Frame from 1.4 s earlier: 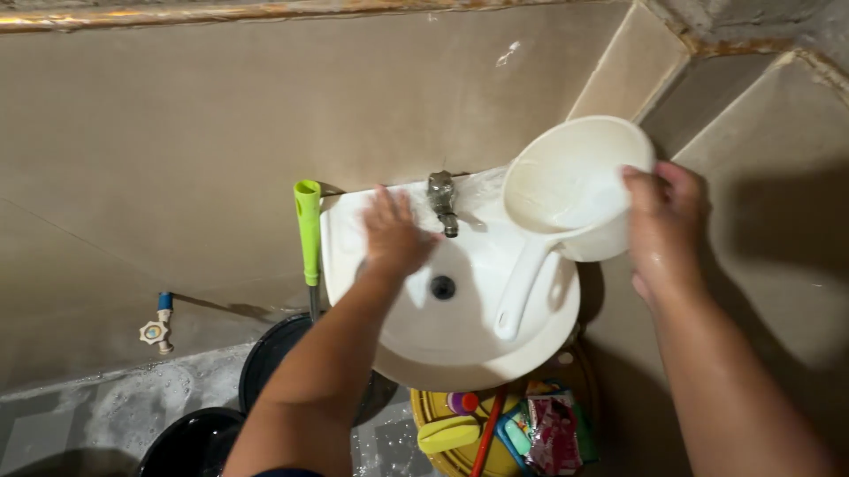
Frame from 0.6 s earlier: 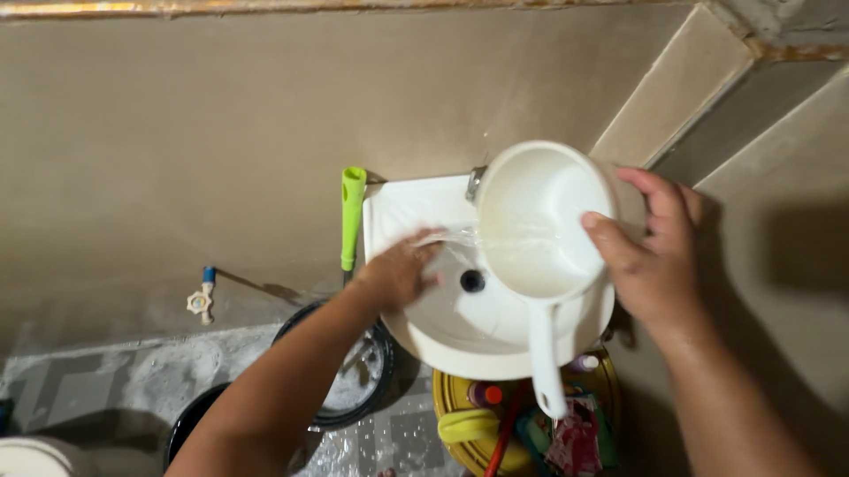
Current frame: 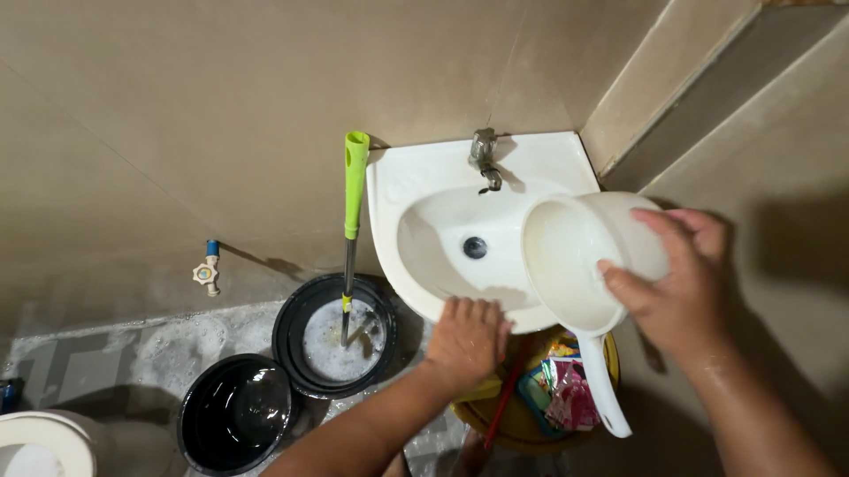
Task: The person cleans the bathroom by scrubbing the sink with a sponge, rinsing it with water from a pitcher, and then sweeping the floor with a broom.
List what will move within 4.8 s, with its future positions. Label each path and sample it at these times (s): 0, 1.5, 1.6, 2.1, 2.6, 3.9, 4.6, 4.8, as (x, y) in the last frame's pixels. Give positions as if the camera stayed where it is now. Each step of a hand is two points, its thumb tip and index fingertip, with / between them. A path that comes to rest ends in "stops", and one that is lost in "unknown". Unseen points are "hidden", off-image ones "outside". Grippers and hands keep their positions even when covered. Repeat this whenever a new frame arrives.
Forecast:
white plastic dipper: (584, 265) (698, 319) (696, 315) (421, 246) (259, 314) (479, 357) (516, 348) (516, 348)
purple cleaner bottle: (491, 359) (491, 359) (491, 359) (491, 359) (491, 359) (562, 363) (646, 321) (639, 303)
orange bottle cap: (504, 358) (504, 358) (504, 358) (504, 358) (504, 358) (589, 368) (722, 294) (712, 268)
left hand: (507, 326)/(490, 304) (491, 243)/(478, 199) (501, 250)/(484, 230) (422, 292)/(433, 292) (275, 359)/(283, 364) (454, 344)/(451, 341) (626, 368)/(581, 297) (637, 345)/(610, 291)
right hand: (606, 268)/(639, 216) (781, 334)/(766, 310) (776, 326)/(750, 302) (519, 257)/(518, 231) (511, 202)/(535, 151) (563, 370)/(577, 360) (665, 290)/(672, 293) (654, 258)/(662, 264)

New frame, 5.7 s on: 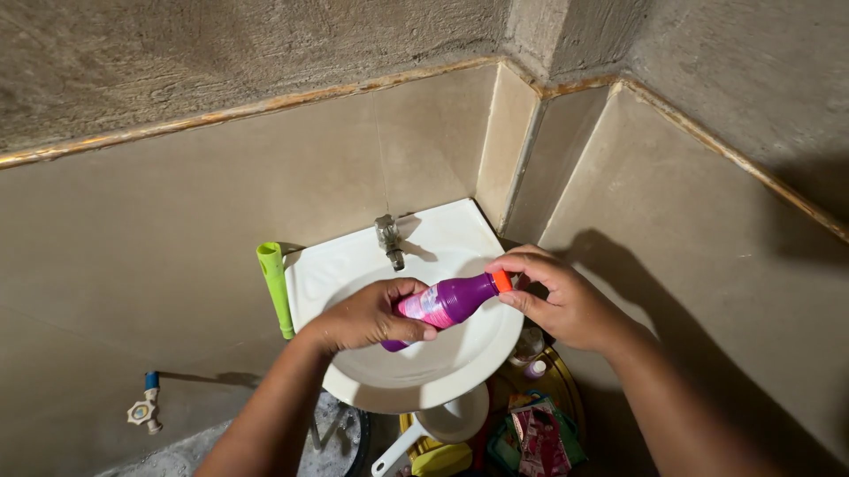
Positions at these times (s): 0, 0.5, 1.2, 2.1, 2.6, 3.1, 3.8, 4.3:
purple cleaner bottle: (440, 305) (431, 236) (446, 209) (358, 217) (294, 256) (314, 240) (382, 322) (466, 337)
orange bottle cap: (501, 281) (562, 283) (573, 362) (568, 363) (538, 353) (531, 357) (484, 280) (542, 290)
left hand: (433, 338)/(439, 312) (425, 264)/(418, 245) (440, 234)/(425, 217) (364, 242)/(344, 230) (296, 283)/(275, 266) (317, 267)/(295, 253) (372, 355)/(364, 314) (459, 363)/(448, 326)
right hand: (499, 299)/(487, 272) (555, 300)/(554, 271) (569, 375)/(564, 353) (565, 373)/(559, 356) (539, 362)/(531, 345) (530, 367)/(524, 347) (480, 288)/(480, 276) (536, 293)/(533, 283)

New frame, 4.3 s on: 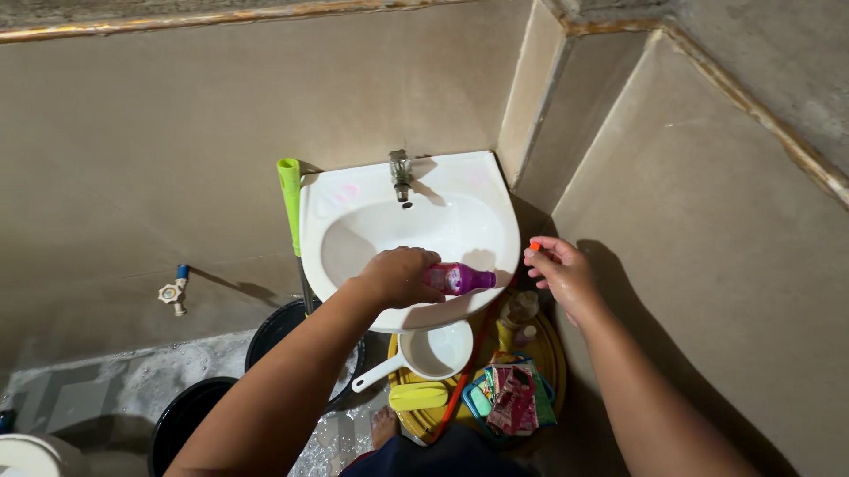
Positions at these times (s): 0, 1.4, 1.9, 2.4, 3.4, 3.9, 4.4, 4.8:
purple cleaner bottle: (451, 280) (371, 284) (327, 290) (223, 315) (152, 349) (167, 354) (196, 346) (208, 342)
orange bottle cap: (535, 246) (422, 291) (388, 292) (344, 300) (326, 271) (337, 284) (354, 321) (389, 331)
left hand: (439, 303)/(436, 268) (349, 308)/(355, 265) (303, 317)/(310, 270) (227, 347)/(230, 310) (160, 376)/(160, 348) (177, 381)/(174, 353) (202, 372)/(201, 343) (214, 371)/(215, 341)
right hand: (530, 252)/(531, 243) (415, 303)/(422, 275) (379, 308)/(389, 277) (338, 315)/(344, 289) (328, 287)/(327, 264) (340, 300)/(335, 278) (360, 338)/(349, 314) (394, 348)/(383, 326)

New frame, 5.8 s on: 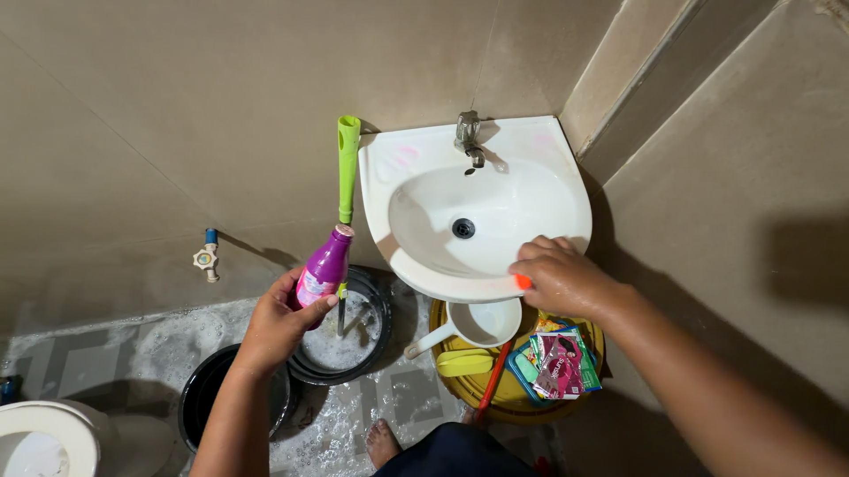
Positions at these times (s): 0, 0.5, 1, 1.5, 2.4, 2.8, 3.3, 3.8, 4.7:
purple cleaner bottle: (324, 270) (346, 263) (422, 245) (461, 224) (458, 206) (379, 223) (376, 225) (364, 226) (330, 239)
orange bottle cap: (523, 281) (525, 271) (507, 262) (499, 243) (507, 232) (593, 219) (574, 163) (544, 145) (457, 133)
left hand: (334, 299)/(324, 271) (357, 292)/(343, 263) (408, 274)/(407, 228) (432, 242)/(448, 198) (452, 236)/(442, 199) (390, 250)/(373, 225) (386, 254)/(368, 231) (379, 253)/(361, 231) (343, 265)/(324, 241)
right hand: (531, 295)/(509, 274) (533, 291)/(514, 266) (506, 277)/(503, 249) (492, 255)/(496, 230) (504, 247)/(508, 223) (590, 231)/(593, 218) (568, 176)/(571, 165) (540, 156)/(543, 134) (462, 128)/(444, 126)

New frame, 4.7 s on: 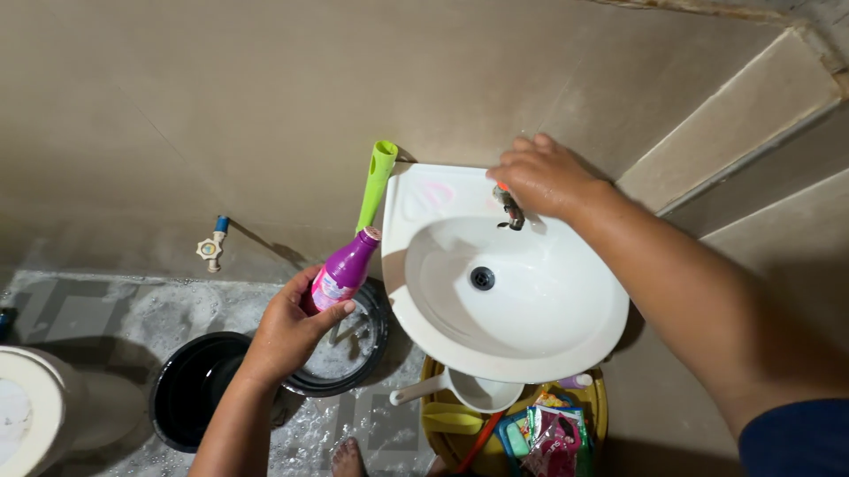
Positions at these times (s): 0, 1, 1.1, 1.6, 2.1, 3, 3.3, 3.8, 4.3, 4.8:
purple cleaner bottle: (342, 273) (394, 198) (399, 193) (399, 182) (356, 237) (307, 260) (310, 262) (324, 291) (388, 341) (401, 338)
orange bottle cap: (503, 186) (456, 217) (452, 218) (451, 213) (511, 155) (528, 130) (507, 185) (499, 321) (443, 324) (456, 336)
left hand: (350, 307)/(336, 272) (360, 223)/(367, 168) (366, 213)/(374, 163) (364, 202)/(380, 147) (364, 271)/(346, 239) (314, 296)/(302, 268) (317, 297)/(302, 270) (329, 329)/(320, 299) (382, 387)/(385, 338) (385, 384)/(400, 334)
right hand: (510, 182)/(490, 175) (449, 235)/(452, 204) (444, 235)/(445, 205) (442, 229)/(441, 204) (510, 171)/(507, 143) (527, 150)/(524, 113) (506, 205)/(505, 174) (500, 341)/(494, 307) (448, 347)/(434, 304) (461, 356)/(447, 318)

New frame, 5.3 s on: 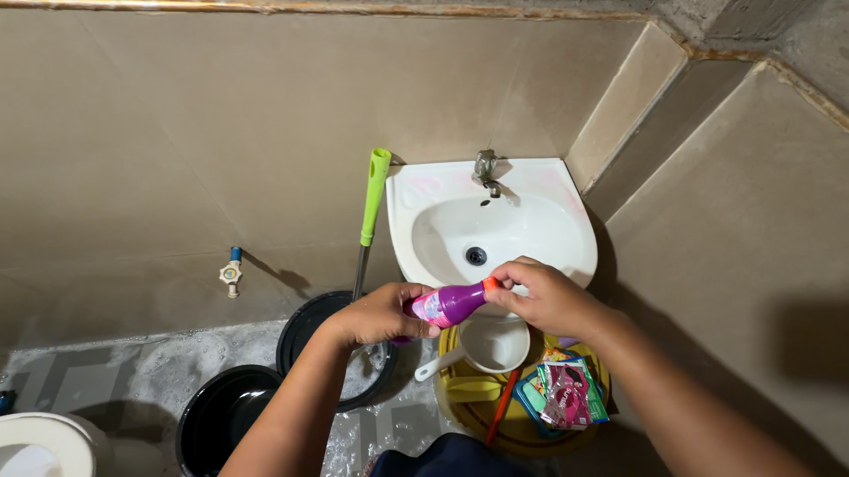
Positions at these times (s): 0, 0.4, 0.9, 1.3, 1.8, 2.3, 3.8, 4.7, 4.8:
purple cleaner bottle: (444, 306) (462, 307) (489, 312) (513, 356) (534, 426) (527, 423) stops
orange bottle cap: (491, 286) (508, 290) (539, 301) (559, 345) (549, 423) stops
yellow scrub brush: (472, 388) (472, 388) (472, 388) (472, 388) (472, 388) (476, 389) (506, 344) (500, 354) (500, 354)
left hand: (437, 336)/(445, 307) (459, 332)/(463, 301) (487, 341)/(492, 307) (506, 383)/(505, 344) (472, 429)/(473, 412) (482, 432)/(468, 414) (503, 356)/(490, 350) (324, 406)/(325, 400) (305, 425)/(308, 417)
right hand: (493, 299)/(489, 284) (501, 299)/(501, 295) (539, 317)/(525, 295) (555, 363)/(548, 338) (545, 435)/(546, 417) (546, 439)/(546, 405) (527, 375)/(518, 366) (528, 349)/(517, 351) (517, 364)/(504, 366)

